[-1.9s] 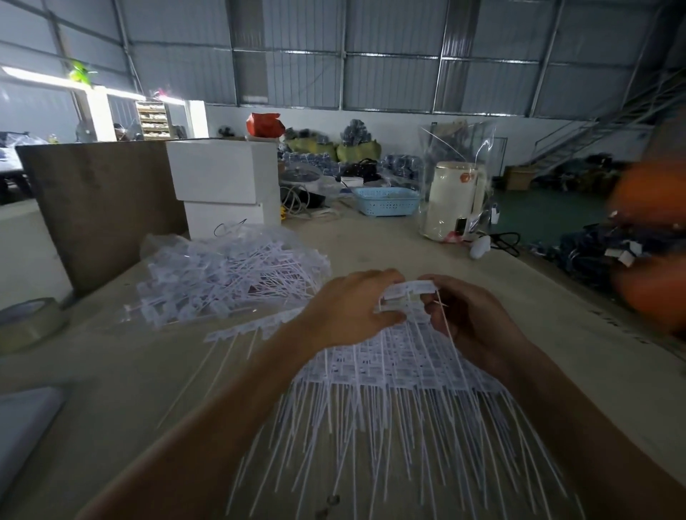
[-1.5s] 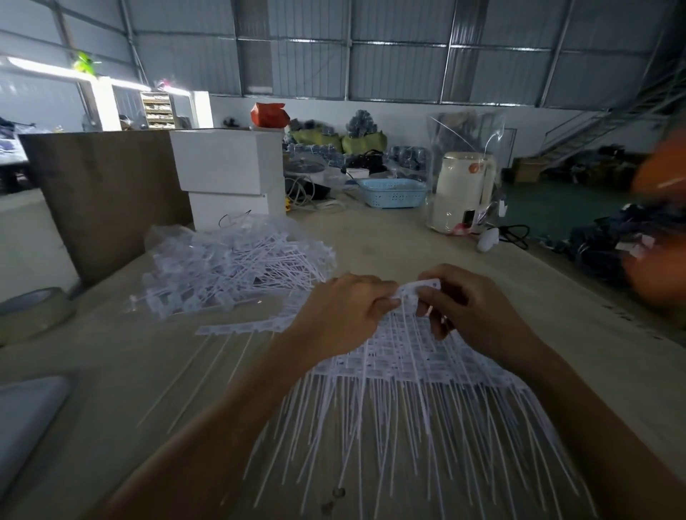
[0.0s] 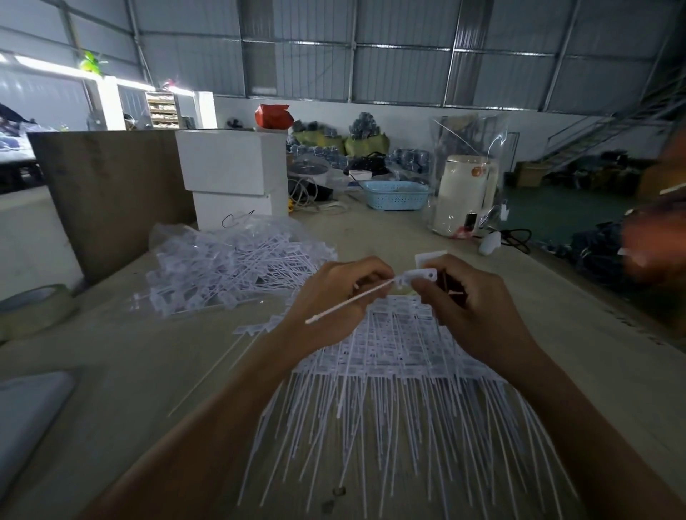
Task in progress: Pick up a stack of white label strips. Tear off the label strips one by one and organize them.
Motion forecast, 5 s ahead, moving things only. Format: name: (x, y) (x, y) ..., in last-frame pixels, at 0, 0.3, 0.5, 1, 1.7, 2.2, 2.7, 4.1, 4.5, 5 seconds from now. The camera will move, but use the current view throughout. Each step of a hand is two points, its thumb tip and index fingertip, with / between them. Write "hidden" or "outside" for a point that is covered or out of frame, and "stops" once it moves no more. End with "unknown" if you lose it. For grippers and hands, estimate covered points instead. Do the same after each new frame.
handful of white label ties: (414, 277) (409, 276) (430, 266) (389, 296) (404, 290) (460, 253) (401, 295) (397, 294) (401, 281) (421, 278)
left hand: (386, 280)/(390, 280) (382, 275)/(393, 286) (395, 286)/(402, 291) (406, 299)/(400, 275) (382, 285)/(388, 302) (401, 295)/(408, 291) (402, 307)/(411, 278) (402, 300)/(393, 284) (385, 285)/(384, 266) (388, 280)/(393, 285)
right hand: (420, 275)/(411, 266) (416, 271)/(408, 270) (431, 263)/(426, 258) (400, 285)/(395, 296) (410, 289)/(401, 284) (463, 253)/(451, 248) (411, 285)/(402, 286) (400, 283)/(392, 295) (422, 278)/(411, 290) (425, 274)/(424, 280)

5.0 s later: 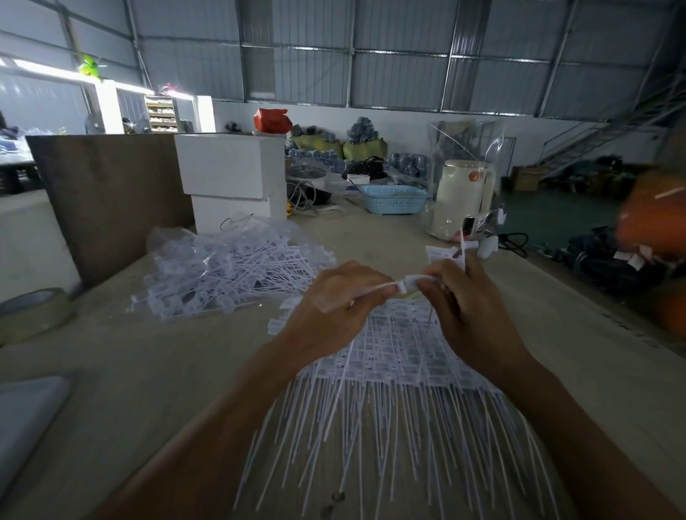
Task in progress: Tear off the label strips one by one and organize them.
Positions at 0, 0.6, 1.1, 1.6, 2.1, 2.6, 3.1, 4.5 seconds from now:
handful of white label ties: (418, 281) (412, 280) (421, 279) (495, 237) (422, 283) (432, 271) (494, 234) (419, 277)
left hand: (386, 283)/(391, 289) (404, 303)/(393, 288) (385, 293)/(388, 277) (389, 285)/(400, 289) (389, 292)/(400, 275) (386, 280)/(391, 277) (382, 276)/(396, 270) (398, 289)/(396, 268)
right hand: (423, 277)/(421, 283) (404, 283)/(394, 308) (421, 277)/(414, 305) (462, 256)/(465, 265) (410, 280)/(398, 295) (423, 277)/(410, 283) (464, 252)/(461, 261) (412, 272)/(399, 298)

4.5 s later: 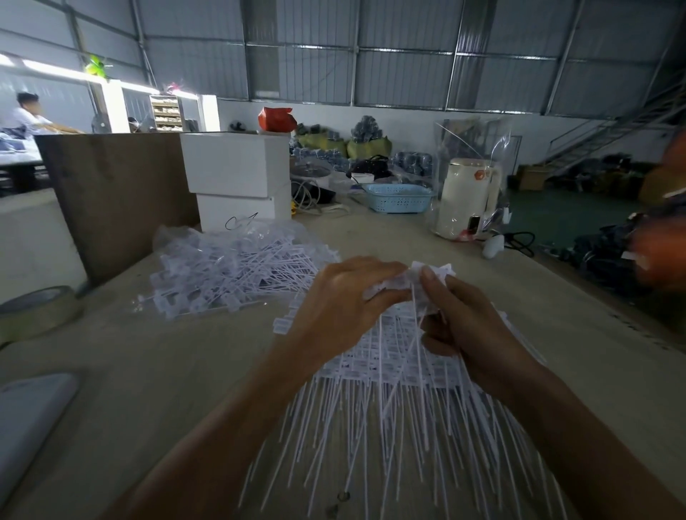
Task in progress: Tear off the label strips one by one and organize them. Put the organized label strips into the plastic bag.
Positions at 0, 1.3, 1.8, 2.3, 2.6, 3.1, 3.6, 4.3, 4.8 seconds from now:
handful of white label ties: (427, 276) (436, 271) (343, 225) (218, 258) hidden hidden hidden hidden hidden
stack of white label strips: (399, 360) (399, 360) (399, 360) (399, 360) (399, 360) (399, 360) (399, 360) (397, 334) (390, 344)
clear plastic bag of labels: (242, 269) (242, 269) (242, 269) (229, 255) (216, 252) (231, 253) (245, 265) (250, 273) (250, 273)
left hand: (405, 288)/(403, 266) (380, 298)/(407, 270) (244, 273)/(204, 232) (178, 215)/(189, 214) (183, 209)/(190, 208) (202, 217)/(195, 191) (263, 283)/(264, 273) (371, 372)/(381, 340) (368, 365)/(368, 355)
right hand: (420, 271)/(406, 297) (428, 266)/(399, 274) (326, 224)/(326, 235) (220, 285)/(214, 274) (255, 251)/(258, 228) (260, 297)/(250, 266) (456, 355)/(446, 337) (553, 290)/(531, 277) (547, 333)/(532, 326)

